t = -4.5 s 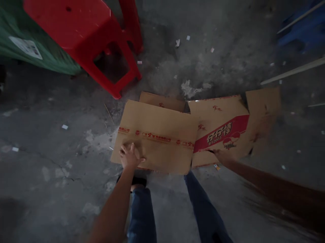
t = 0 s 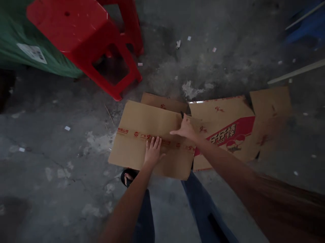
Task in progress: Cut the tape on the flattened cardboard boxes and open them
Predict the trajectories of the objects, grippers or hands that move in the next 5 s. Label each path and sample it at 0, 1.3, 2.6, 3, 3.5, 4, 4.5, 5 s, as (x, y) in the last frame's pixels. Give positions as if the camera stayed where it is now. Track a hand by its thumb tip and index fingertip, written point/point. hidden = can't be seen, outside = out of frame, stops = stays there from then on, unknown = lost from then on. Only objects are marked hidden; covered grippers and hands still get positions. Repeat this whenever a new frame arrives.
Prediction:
brown cardboard box with red-printed tape: (153, 140) (156, 141) (156, 142) (158, 142) (157, 144) (151, 144) (150, 148) (148, 145)
black utility knife: (183, 116) (181, 118) (179, 115) (179, 117) (182, 119) (192, 133) (190, 133) (190, 156)
left hand: (163, 153)/(161, 139) (169, 145)/(165, 144) (167, 154)/(164, 152) (165, 168)/(162, 169) (164, 180)/(156, 179) unknown
right hand: (172, 133)/(185, 115) (166, 134)/(184, 116) (168, 134)/(183, 116) (166, 134)/(181, 117) (172, 137)/(184, 119) (183, 150)/(194, 131) (181, 151)/(191, 131) (193, 156)/(190, 158)

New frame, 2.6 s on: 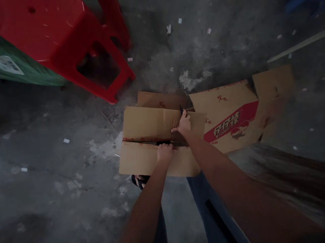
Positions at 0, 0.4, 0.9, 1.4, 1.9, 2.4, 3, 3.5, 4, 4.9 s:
brown cardboard box with red-printed tape: (162, 142) (164, 142) (164, 145) (158, 145) (157, 149) (155, 146) (155, 143) (154, 144) stops
black utility knife: (182, 111) (182, 113) (186, 115) (198, 127) (195, 128) (198, 151) (196, 144) (198, 152) hidden hidden
left hand: (175, 153)/(171, 150) (176, 167)/(173, 168) (178, 180)/(169, 180) unknown
right hand: (173, 132)/(186, 111) (171, 132)/(184, 112) (178, 135)/(187, 114) (190, 146)/(199, 125) (189, 147)/(195, 126) (201, 150)/(197, 152) (196, 143)/(195, 145) (196, 156)/(194, 153) (187, 153)/(199, 146) (179, 149)/(191, 143)

